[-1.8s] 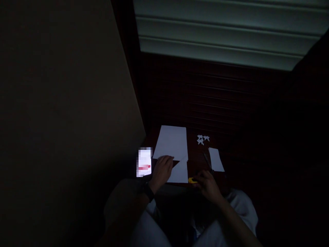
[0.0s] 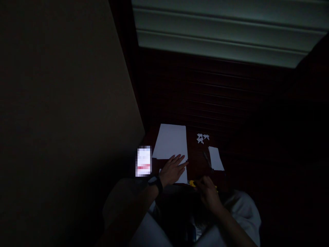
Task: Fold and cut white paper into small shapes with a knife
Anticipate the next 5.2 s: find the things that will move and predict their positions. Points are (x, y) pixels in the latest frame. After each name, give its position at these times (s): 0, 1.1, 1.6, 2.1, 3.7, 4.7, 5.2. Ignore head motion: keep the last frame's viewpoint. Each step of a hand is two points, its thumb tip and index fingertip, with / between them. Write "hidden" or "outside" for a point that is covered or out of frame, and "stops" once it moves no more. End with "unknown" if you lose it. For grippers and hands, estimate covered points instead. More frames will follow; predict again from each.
yellow utility knife: (193, 183) (218, 157) (215, 158) (217, 165) (217, 165) (213, 160) (214, 157)
folded white paper square: (179, 170) (176, 166) (177, 169) (160, 157) (167, 167) stops
white paper strip: (178, 180) (178, 180) (178, 180) (170, 180) (222, 159) (224, 161) (224, 161)
left hand: (185, 169)/(189, 162) (177, 187)/(183, 175) (172, 178)/(177, 173) (154, 161)/(158, 160) (162, 168)/(163, 166) stops
right hand: (199, 188)/(193, 180) (216, 157)/(219, 159) (213, 158)/(216, 160) (177, 189)/(177, 170) (225, 160)/(223, 159) (213, 162)/(219, 163) (214, 160)/(219, 163)

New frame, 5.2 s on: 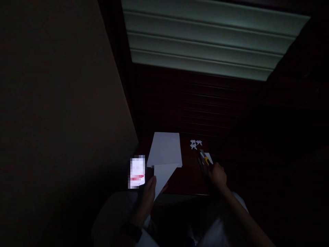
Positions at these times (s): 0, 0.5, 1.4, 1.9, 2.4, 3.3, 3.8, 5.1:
folded white paper square: (162, 176) (162, 176) (180, 176) (181, 176) (176, 176) (180, 183) (183, 184) (186, 179)
left hand: (157, 178)/(158, 175) (157, 178)/(158, 175) (178, 192)/(180, 177) (177, 184)/(176, 173) (167, 173)/(170, 172) (166, 172)/(167, 175) (167, 177)/(169, 176) (170, 188)/(170, 186)
right hand: (208, 165)/(213, 168) (207, 165)/(213, 166) (186, 177)/(186, 183) (188, 178)/(187, 183) (189, 182)/(192, 191) (197, 180)/(195, 173) (201, 188)/(196, 179) (205, 184)/(203, 183)

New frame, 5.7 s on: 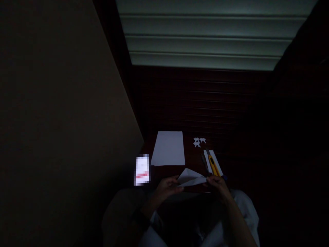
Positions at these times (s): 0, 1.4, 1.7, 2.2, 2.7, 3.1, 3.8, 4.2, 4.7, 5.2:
folded white paper square: (190, 178) (194, 187) (194, 186) (194, 183) (194, 181) (197, 180) (197, 180) (197, 181) (196, 184) (195, 186)
left hand: (182, 190)/(180, 186) (190, 179)/(186, 174) (191, 181)/(188, 181) (191, 176)/(189, 171) (190, 174)/(189, 171) (191, 176)/(189, 171) (191, 173)/(192, 168) (189, 175)/(189, 171) (190, 177)/(189, 174) (188, 178)/(187, 173)
right hand: (208, 179)/(208, 181) (196, 185)/(197, 176) (195, 185)/(198, 175) (200, 180)/(198, 174) (202, 177)/(198, 175) (204, 176)/(202, 173) (200, 179)/(202, 172) (200, 181)/(203, 171) (207, 174)/(210, 165) (202, 173)/(202, 173)

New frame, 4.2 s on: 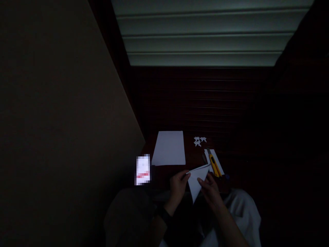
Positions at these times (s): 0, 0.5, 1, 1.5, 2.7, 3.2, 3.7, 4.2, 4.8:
folded white paper square: (197, 180) (197, 183) (195, 186) (194, 187) (195, 184) (194, 185) (192, 185) (191, 187) (186, 188)
left hand: (189, 174)/(189, 171) (190, 177)/(189, 173) (188, 178)/(187, 173) (188, 179)/(188, 174) (185, 176)/(185, 173) (183, 179)/(185, 175) (186, 180)/(188, 173) (184, 181)/(187, 173) (180, 183)/(183, 178)
right hand: (201, 180)/(204, 171) (207, 173)/(210, 164) (202, 172)/(202, 173) (203, 175)/(206, 176) (200, 172)/(198, 169) (195, 172)/(194, 167) (194, 172)/(193, 167) (194, 167)/(192, 165) (193, 166)/(194, 167)

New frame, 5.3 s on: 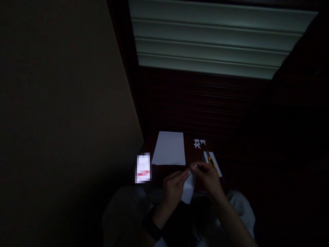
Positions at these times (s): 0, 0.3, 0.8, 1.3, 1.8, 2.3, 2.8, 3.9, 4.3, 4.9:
folded white paper square: (188, 186) (188, 187) (188, 190) (184, 184) (184, 180) (184, 180) (182, 181) (184, 188) (184, 189) (185, 192)
left hand: (188, 175)/(191, 170) (186, 175)/(189, 168) (186, 174)/(186, 167) (182, 169)/(181, 163) (180, 168)/(182, 160) (181, 170)/(183, 161) (181, 168)/(180, 161) (184, 175)/(187, 169) stops
right hand: (193, 167)/(193, 165) (193, 164)/(193, 163) (189, 163)/(189, 162) (188, 173)/(187, 165) (189, 173)/(188, 162) (188, 173)/(189, 161) (187, 177)/(187, 163) (190, 164)/(188, 163) stops

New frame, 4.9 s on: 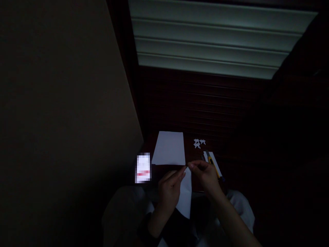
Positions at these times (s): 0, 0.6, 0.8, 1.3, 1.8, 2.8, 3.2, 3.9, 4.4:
folded white paper square: (185, 192) (181, 188) (182, 189) (183, 191) (185, 191) (189, 188) (188, 188) (189, 186) (189, 184)
left hand: (184, 175)/(187, 168) (178, 179)/(185, 171) (179, 179)/(185, 172) (180, 180)/(186, 173) (182, 174)/(185, 168) (151, 163)/(149, 161) (159, 161)/(160, 157) (184, 172)/(186, 168) (184, 173)/(186, 167)
right hand: (190, 164)/(190, 165) (188, 168)/(189, 167) (188, 168)/(189, 168) (188, 168)/(191, 168) (187, 168)/(187, 167) (192, 166)/(192, 170) (189, 167)/(190, 171) (191, 166)/(191, 168) (191, 173)/(191, 177)

